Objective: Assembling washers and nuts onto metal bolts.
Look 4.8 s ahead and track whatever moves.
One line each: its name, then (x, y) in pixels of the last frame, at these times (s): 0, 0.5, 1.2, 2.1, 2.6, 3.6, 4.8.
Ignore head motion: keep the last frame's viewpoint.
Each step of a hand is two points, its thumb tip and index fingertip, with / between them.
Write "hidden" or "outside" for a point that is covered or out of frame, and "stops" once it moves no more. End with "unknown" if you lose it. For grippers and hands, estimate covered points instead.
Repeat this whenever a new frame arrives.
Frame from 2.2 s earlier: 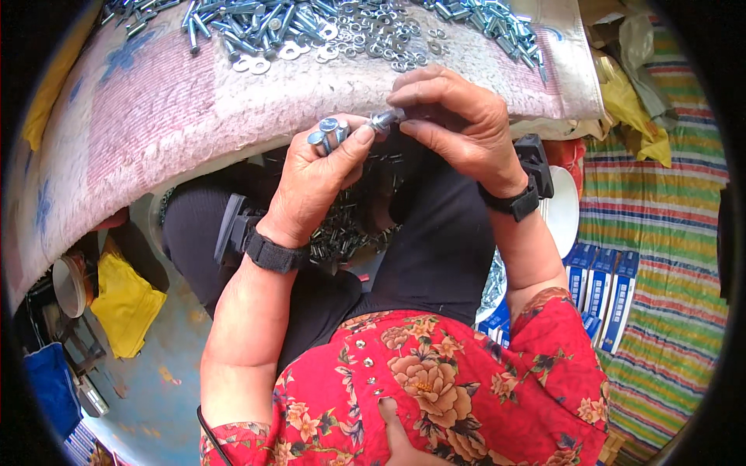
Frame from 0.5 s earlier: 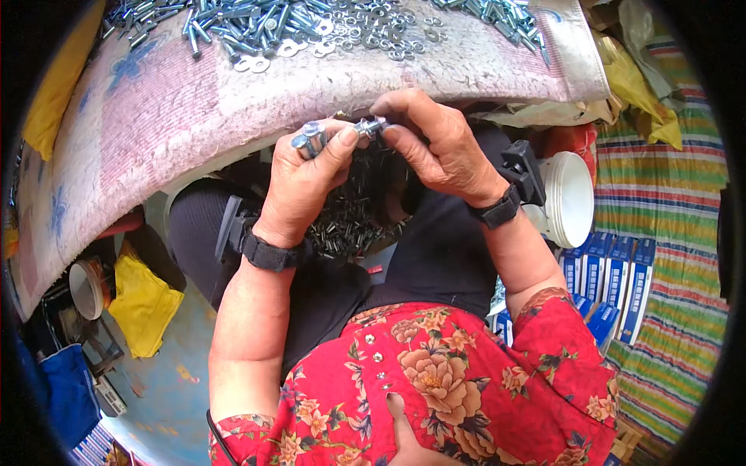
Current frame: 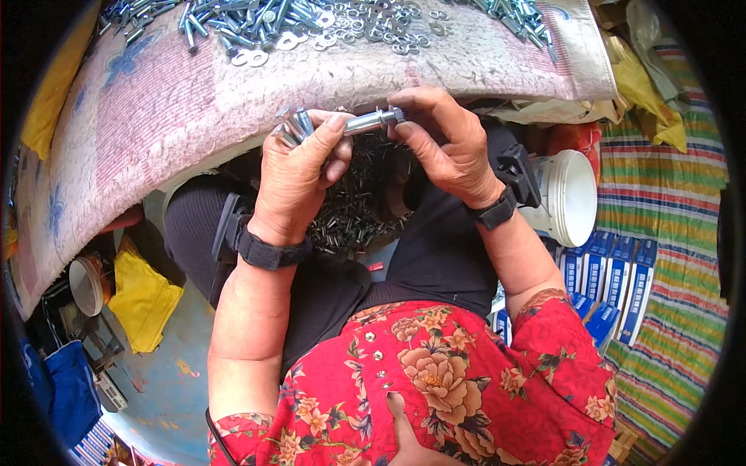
bunch of silver bolts: (294, 126) (305, 128) (329, 155) (355, 139) (330, 138) (334, 151) (322, 136)
silver sleeved bolt with washers: (367, 121) (369, 138) hidden hidden hidden hidden hidden
silver hex nut: (397, 115) (398, 141) hidden hidden hidden hidden hidden
silver bolt: hidden hidden (375, 161) (383, 116) (369, 130) (387, 132) (373, 116)
metal sleeve: hidden hidden hidden (386, 113) (364, 133) (382, 137) (369, 122)
left hand: (341, 118)/(352, 123) (344, 123)/(355, 134) (358, 144)/(353, 150) (369, 144)/(375, 132) (354, 151)/(372, 111) (379, 147)/(389, 152) (362, 132)/(379, 137)
right hand: (402, 131)/(398, 104) (398, 154)/(399, 129) (453, 60)/(449, 71) (403, 115)/(394, 77) (381, 136)/(381, 91) (406, 106)/(401, 99) (433, 37)/(436, 33)

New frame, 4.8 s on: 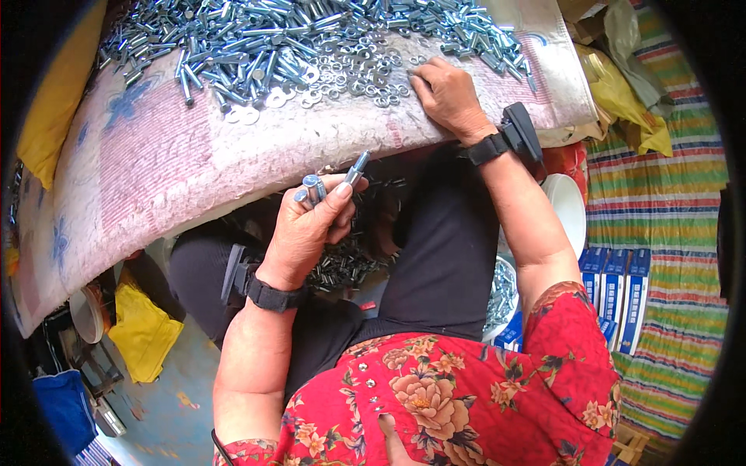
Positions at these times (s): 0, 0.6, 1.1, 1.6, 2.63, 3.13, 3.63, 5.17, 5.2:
bunch of silver bolts: (310, 191) (299, 179) (295, 181) (301, 189) (297, 188) (305, 188) (317, 185) (319, 197) (319, 195)
silver bolt: (356, 170) (343, 154) (344, 156) (344, 157) (345, 160) (349, 163) (371, 163) (367, 199) (371, 197)
metal sleeve: (352, 176) (341, 162) (341, 162) (340, 163) (340, 167) (344, 171) (363, 171) (366, 200) (369, 198)
silver washer: hidden (347, 127) (351, 136) (351, 150) (348, 160) (350, 163) (370, 163) (384, 192) (384, 192)
silver hex nut: hidden hidden hidden hidden hidden (456, 81) (389, 146) (391, 190) (391, 191)
metal sleeve: hidden hidden hidden hidden (432, 77) (441, 92) stops
left hand: (346, 186)/(363, 188) (334, 169)/(358, 170) (332, 169)/(357, 170) (337, 175)/(346, 161) (336, 179)/(348, 170) (342, 178)/(356, 172) (355, 183)/(369, 179) (351, 195)/(367, 191) (351, 194)/(366, 186)
right hand: (412, 81)/(415, 76) (357, 133)/(354, 120) (366, 135)/(354, 134) (350, 162)/(344, 145) (456, 79)/(425, 57) (460, 88)/(458, 75) (398, 155)/(392, 133) (381, 184)/(382, 172) (385, 182)/(388, 171)

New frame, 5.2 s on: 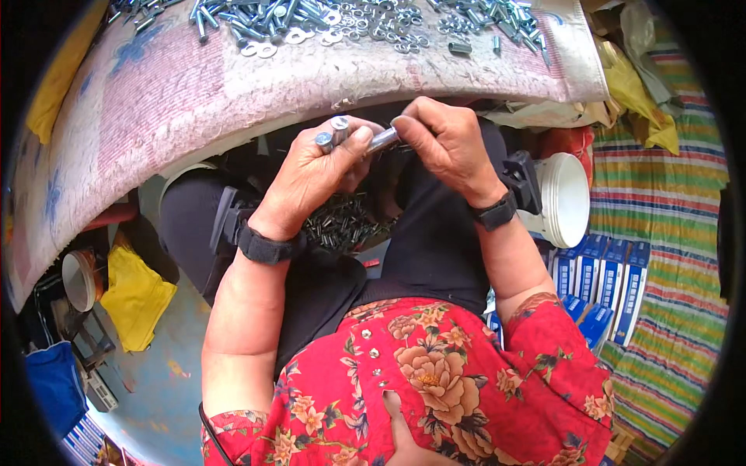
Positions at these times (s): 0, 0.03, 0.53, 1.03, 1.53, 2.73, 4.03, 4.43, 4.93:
bunch of silver bolts: (332, 134) (332, 133) (319, 130) (331, 132) (349, 142) (316, 127) (325, 118) stops
silver bolt: hidden hidden (356, 136) (369, 119) (382, 125) (364, 112) (377, 100) stops
metal sleeve: (459, 48) (459, 48) (459, 48) (458, 53) (389, 121) (360, 122) (371, 110) stops
left hand: (367, 132)/(382, 133) (367, 131)/(381, 129) (354, 123)/(378, 101) (369, 123)/(382, 129) (378, 135)/(384, 133) (351, 121)/(367, 119) (366, 115)/(379, 109) stops
right hand: (398, 124)/(399, 115) (402, 123)/(405, 115) (354, 165)/(354, 164) (464, 53)/(468, 41) (404, 122)/(394, 111) (429, 4)/outside (412, 74)/(414, 66) (384, 69)/(381, 65) (460, 41)/(455, 38)

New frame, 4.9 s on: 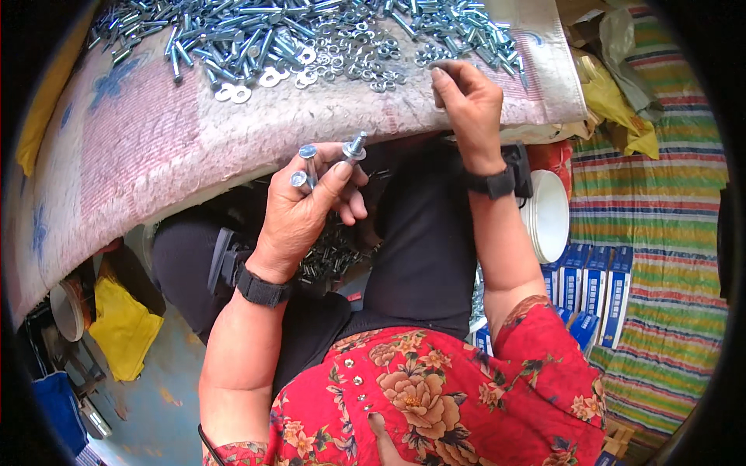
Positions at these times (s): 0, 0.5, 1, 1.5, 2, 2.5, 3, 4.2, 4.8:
bunch of silver bolts: (304, 168) (305, 170) (311, 162) (316, 169) (301, 168) (318, 176) (291, 168) (323, 205) (319, 190)
silver bolt: (356, 146) (355, 149) (360, 146) (359, 164) (355, 152) (371, 167) (346, 152) hidden hidden
metal sleeve: (350, 160) (349, 162) (354, 158) (351, 161) (347, 164) (361, 175) (339, 162) hidden hidden
silver washer: (354, 150) (352, 154) (358, 150) (357, 163) (352, 157) (367, 170) (345, 153) hidden hidden
silver hex nut: hidden hidden (367, 136) (365, 140) (362, 145) (381, 158) (351, 145) hidden hidden
silver bolt: hidden hidden hidden hidden hidden hidden hidden (371, 193) (359, 171)
left hand: (343, 166)/(353, 156) (343, 167)/(352, 160) (348, 163)/(358, 156) (352, 173)/(360, 164) (338, 169)/(353, 159) (356, 181)/(364, 168) (331, 167)/(347, 154) (362, 199)/(372, 187) (357, 182)/(368, 179)
right hand: (436, 72)/(431, 68) (391, 48)/(390, 37) (379, 144)/(368, 125) (357, 155)/(388, 145) (370, 156)/(352, 121) (411, 97)/(397, 127) (399, 150)/(392, 119) (384, 193)/(376, 189) (456, 77)/(455, 67)

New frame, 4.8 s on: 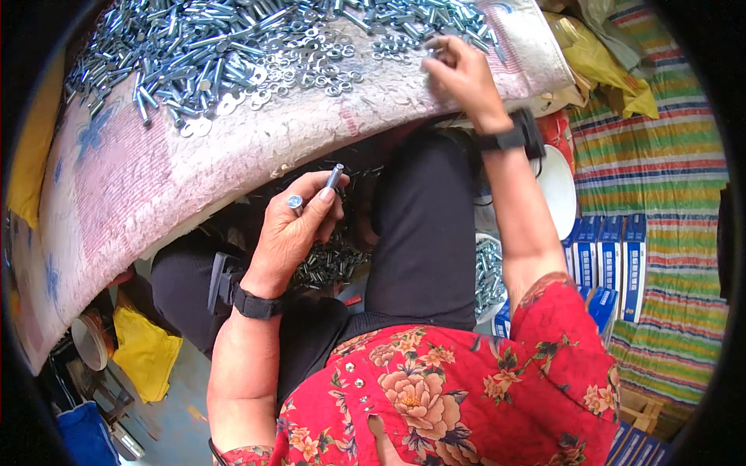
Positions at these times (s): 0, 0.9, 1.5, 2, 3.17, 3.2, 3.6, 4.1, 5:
bunch of silver bolts: (296, 203) (300, 211) (266, 190) (273, 204) (277, 205) (277, 205) (277, 206) (282, 203) (266, 173)
silver bolt: (333, 178) (323, 187) (297, 166) (299, 178) (298, 179) (298, 179) (301, 182) (308, 180) (297, 163)
metal sleeve: (436, 54) (324, 182) (291, 169) (292, 181) (292, 184) (292, 184) (295, 186) (301, 185) (286, 174)
left hand: (331, 190)/(345, 184) (331, 200)/(333, 166) (290, 172)/(312, 165) (286, 171)/(309, 177) (286, 178)/(301, 180) (286, 178)/(302, 180) (289, 180)/(305, 181) (293, 176)/(311, 180) (286, 168)/(288, 155)
right hand: (427, 63)/(425, 53) (323, 179)/(344, 171) (364, 30)/(366, 22) (355, 36)/(358, 28) (366, 54)/(366, 46) (366, 54)/(365, 46) (353, 51)/(353, 45) (387, 72)/(385, 67) (311, 166)/(289, 142)

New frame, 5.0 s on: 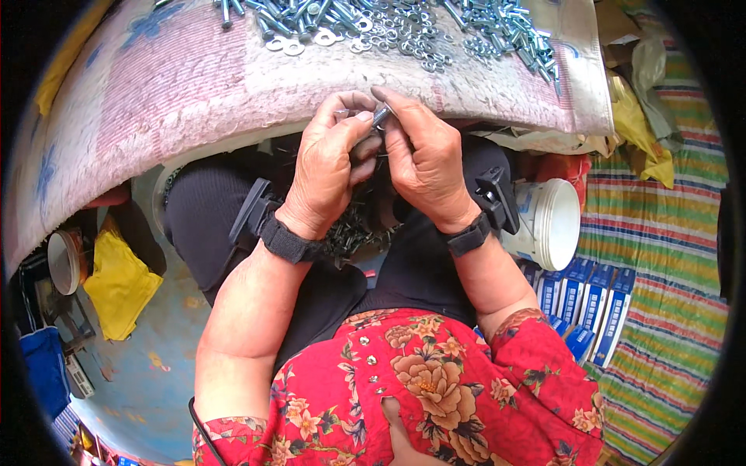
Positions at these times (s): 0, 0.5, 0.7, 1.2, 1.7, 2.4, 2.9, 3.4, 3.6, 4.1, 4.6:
bunch of silver bolts: (343, 115) (337, 109) (337, 106) (341, 107) (341, 109) (341, 112) (341, 115) (336, 115) (324, 112) (332, 120) (333, 124)
silver bolt: (379, 116) (374, 109) (374, 110) (378, 113) (362, 129) (379, 130) (377, 135) (373, 139) (367, 134) (367, 149) (367, 153)
metal sleeve: (375, 120) (368, 114) (367, 115) (360, 125) (354, 135) hidden hidden hidden hidden hidden hidden
silver washer: hidden hidden (409, 99) (375, 113) (361, 130) (373, 131) (373, 136) (371, 139) (362, 135) (365, 149) (358, 153)
silver hex nut: hidden hidden hidden hidden hidden (421, 83) (390, 132) (383, 132) (381, 131) (371, 150) (380, 152)
left hand: (367, 117)/(370, 106) (361, 109)/(365, 98) (359, 103)/(366, 96) (362, 105)/(370, 96) (348, 104)/(357, 102) (365, 105)/(371, 103) (362, 110)/(370, 107) (350, 113)/(357, 102) (345, 106)/(349, 95) (355, 109)/(357, 88) (355, 122)/(362, 112)
right hand: (391, 124)/(381, 93) (414, 118)/(410, 69) (415, 95)/(406, 69) (394, 106)/(380, 103) (426, 87)/(423, 73) (428, 98)/(424, 78) (401, 146)/(399, 119) (376, 139)/(399, 140) (378, 143)/(388, 127) (339, 148)/(333, 104) (370, 167)/(380, 147)

